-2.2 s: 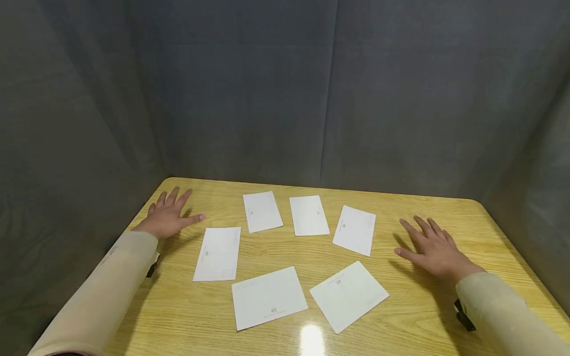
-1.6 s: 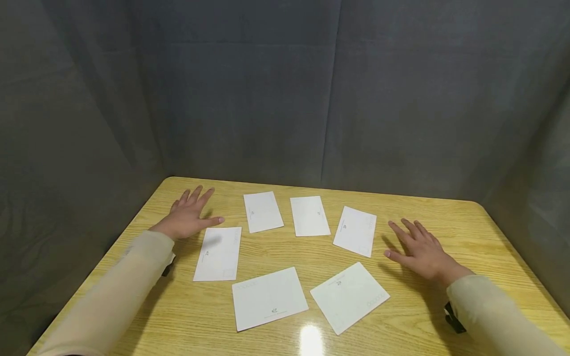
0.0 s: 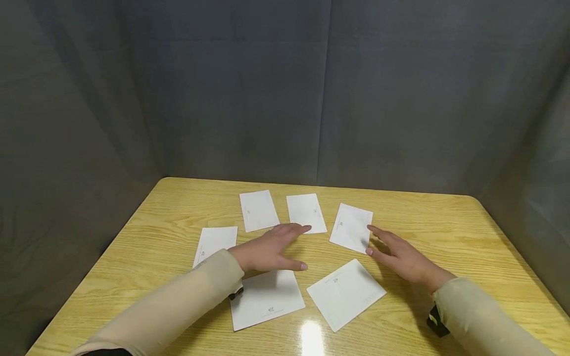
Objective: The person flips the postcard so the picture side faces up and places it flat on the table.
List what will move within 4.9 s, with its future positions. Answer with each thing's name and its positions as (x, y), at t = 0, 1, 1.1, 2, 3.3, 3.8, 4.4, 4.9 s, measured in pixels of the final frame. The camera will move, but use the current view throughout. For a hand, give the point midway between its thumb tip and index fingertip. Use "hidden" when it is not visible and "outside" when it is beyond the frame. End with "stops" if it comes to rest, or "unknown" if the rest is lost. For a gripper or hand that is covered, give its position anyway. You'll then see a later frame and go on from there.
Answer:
postcard with red front and white back: (346, 293) (346, 293) (346, 293) (343, 293) (338, 289) (343, 287) (348, 273) (350, 264)
left hand: (309, 242) (325, 258) (326, 259) (333, 265) (333, 264) (331, 262) (324, 261) (319, 255)
right hand: (365, 234) (374, 258) (376, 263) (382, 277) (370, 276) (373, 273) (379, 263) (382, 258)

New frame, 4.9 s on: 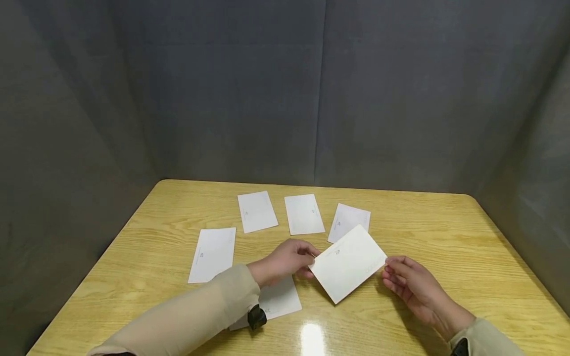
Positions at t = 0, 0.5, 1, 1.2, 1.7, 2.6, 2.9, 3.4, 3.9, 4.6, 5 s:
postcard with red front and white back: (348, 263) (351, 252) (342, 259) (338, 258) (344, 273) (350, 286) stops
left hand: (317, 255) (314, 246) (307, 240) (304, 239) (310, 254) (319, 269) (320, 271) (313, 263) (298, 257) (264, 256) (247, 261)
right hand: (380, 257) (386, 248) (373, 261) (369, 262) (372, 272) (379, 284) (380, 287) (375, 283) (350, 275) (321, 278) (316, 276)

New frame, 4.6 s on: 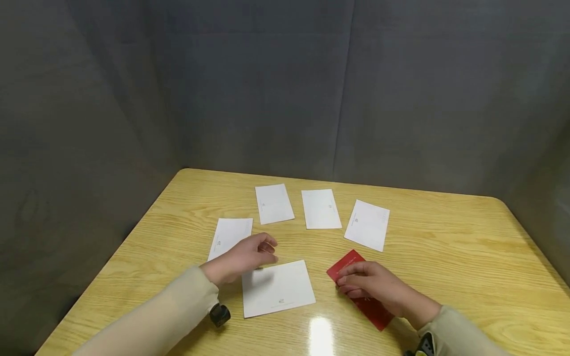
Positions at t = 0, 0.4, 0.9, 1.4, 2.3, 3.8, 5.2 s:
postcard with blue front and white back: (277, 288) (277, 288) (277, 288) (277, 288) (284, 287) (283, 283) (285, 261)
left hand: (279, 248) (263, 253) (249, 263) (240, 269) (252, 262) (252, 260) (246, 241)
right hand: (336, 274) (331, 272) (326, 273) (321, 272) (318, 272) (318, 266) (318, 261)

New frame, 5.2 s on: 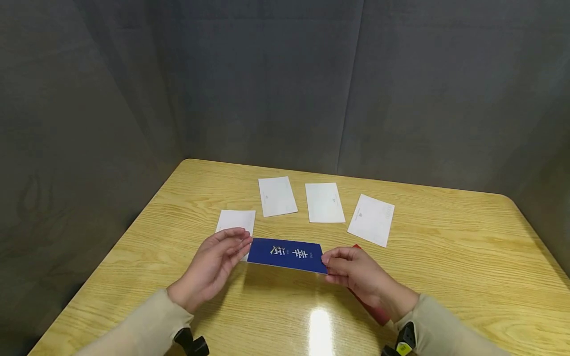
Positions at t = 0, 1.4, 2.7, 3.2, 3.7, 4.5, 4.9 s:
postcard with blue front and white back: (287, 255) (286, 276) stops
left hand: (248, 234) (260, 254) (258, 251) (237, 228) (222, 223) (217, 222) (218, 220)
right hand: (321, 256) (321, 266) (323, 268) (304, 241) (286, 232) (267, 230) (264, 229)

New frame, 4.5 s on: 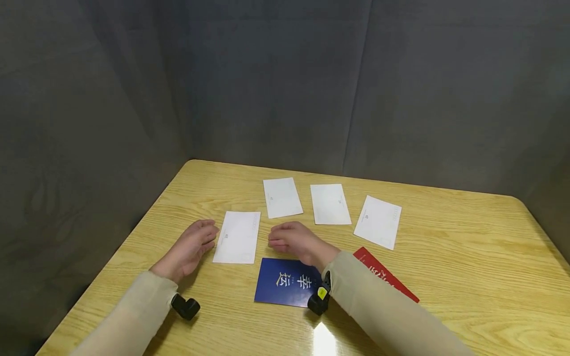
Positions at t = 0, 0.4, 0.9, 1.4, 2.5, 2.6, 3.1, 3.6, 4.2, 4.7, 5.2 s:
postcard with green front and white back: (238, 236) (238, 236) (243, 237) (244, 236) (249, 228) (249, 225) (246, 230) (246, 238) (243, 242) (236, 238) (237, 240)
left hand: (222, 224) (223, 221) (226, 220) (228, 221) (231, 221) (230, 219) (226, 215) (227, 217) (228, 215) stops

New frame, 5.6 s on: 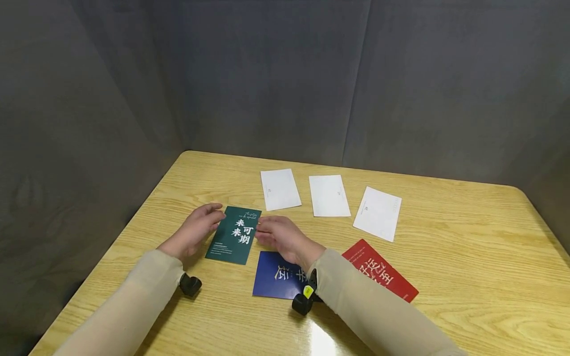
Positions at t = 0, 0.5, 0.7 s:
left hand: (228, 208) (230, 203) (237, 200)
right hand: (261, 222) (273, 213) (289, 209)

